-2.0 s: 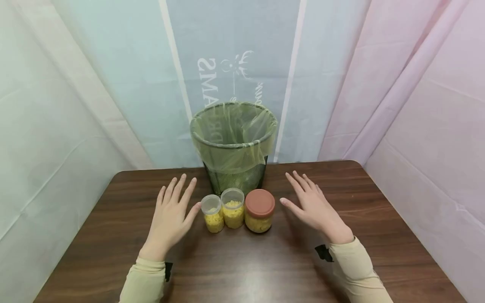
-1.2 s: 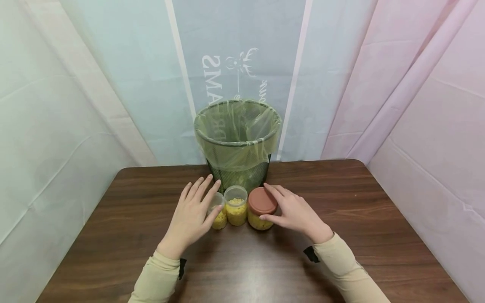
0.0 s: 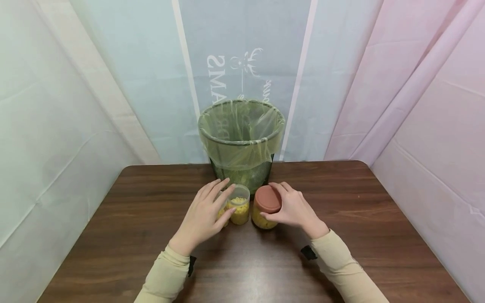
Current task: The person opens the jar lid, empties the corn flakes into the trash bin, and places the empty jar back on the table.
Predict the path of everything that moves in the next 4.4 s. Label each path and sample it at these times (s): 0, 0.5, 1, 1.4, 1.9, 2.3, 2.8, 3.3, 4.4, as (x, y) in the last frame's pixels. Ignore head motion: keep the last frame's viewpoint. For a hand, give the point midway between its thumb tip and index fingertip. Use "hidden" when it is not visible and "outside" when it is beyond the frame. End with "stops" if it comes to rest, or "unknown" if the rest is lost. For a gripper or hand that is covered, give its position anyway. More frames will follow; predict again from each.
large clear jar of corn flakes: (265, 215) (269, 209) (268, 205) (265, 204) (262, 206) (259, 209) (259, 208) (259, 210) (261, 213)
reddish-pink round jar lid: (268, 199) (277, 194) (283, 191) (282, 191) (280, 193) (277, 195) (276, 195) (276, 196) (278, 201)
left hand: (238, 199) (245, 200) (256, 206) (263, 207) (263, 210) (262, 212) (262, 212) (262, 212) (264, 218)
right hand: (270, 201) (277, 195) (281, 193) (281, 193) (280, 194) (276, 196) (275, 194) (274, 185) (274, 192)

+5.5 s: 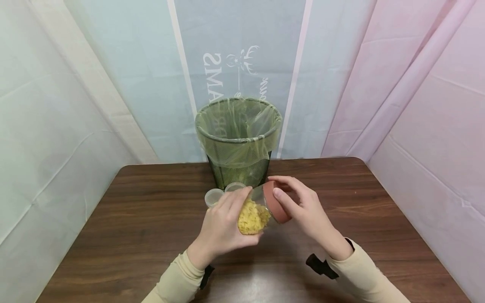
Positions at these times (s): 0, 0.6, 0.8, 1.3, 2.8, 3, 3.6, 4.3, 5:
reddish-pink round jar lid: (277, 201) (274, 199) (274, 201) (280, 204) (272, 191) (272, 192) (271, 191) (276, 190) (275, 183)
right hand: (276, 185) (276, 185) (275, 189) (278, 197) (275, 185) (275, 185) (272, 182) (274, 185) (276, 179)

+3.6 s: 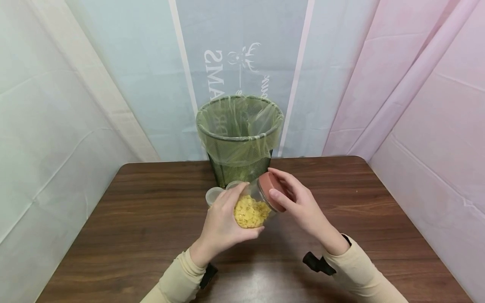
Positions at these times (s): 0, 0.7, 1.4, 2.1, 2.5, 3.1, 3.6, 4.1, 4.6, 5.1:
large clear jar of corn flakes: (255, 205) (257, 205) (256, 203) (246, 197) (234, 193) (224, 190) (216, 190) (214, 191) (211, 193) (210, 192)
reddish-pink round jar lid: (273, 190) (278, 189) (277, 182) (286, 179) (291, 178) (296, 177) (297, 176) (299, 176) stops
left hand: (259, 208) (262, 209) (260, 209) (252, 206) (241, 201) (230, 197) (223, 197) (221, 199) (218, 199) (216, 199)
right hand: (274, 181) (276, 184) (278, 178) (288, 176) (294, 175) (298, 174) (299, 172) (300, 174) (302, 174) (303, 172)

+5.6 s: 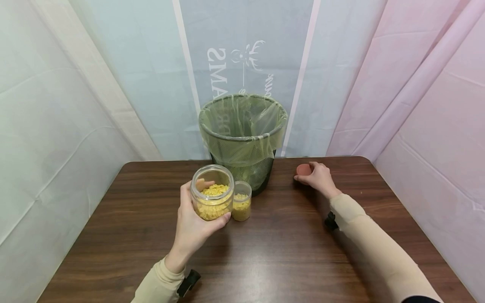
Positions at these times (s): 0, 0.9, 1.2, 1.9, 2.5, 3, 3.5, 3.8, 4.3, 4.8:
right hand: (308, 170) (309, 165) (309, 165) (309, 166) (310, 166) (310, 164) (315, 155) (319, 151) (327, 143) (322, 132)

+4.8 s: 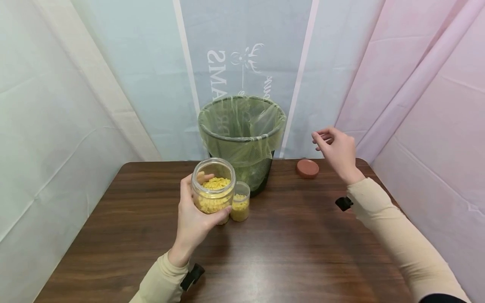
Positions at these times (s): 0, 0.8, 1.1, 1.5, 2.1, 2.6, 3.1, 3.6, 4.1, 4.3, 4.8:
large clear jar of corn flakes: (213, 186) (213, 179) (212, 179) (212, 181) (208, 171) (200, 150) (199, 131) (198, 117) (200, 111) (199, 107) (198, 102)
left hand: (219, 193) (218, 185) (218, 185) (217, 186) (213, 177) (204, 156) (202, 137) (201, 121) (202, 112) (199, 111) (200, 103)
right hand: (319, 133) (290, 124) (284, 124) stops

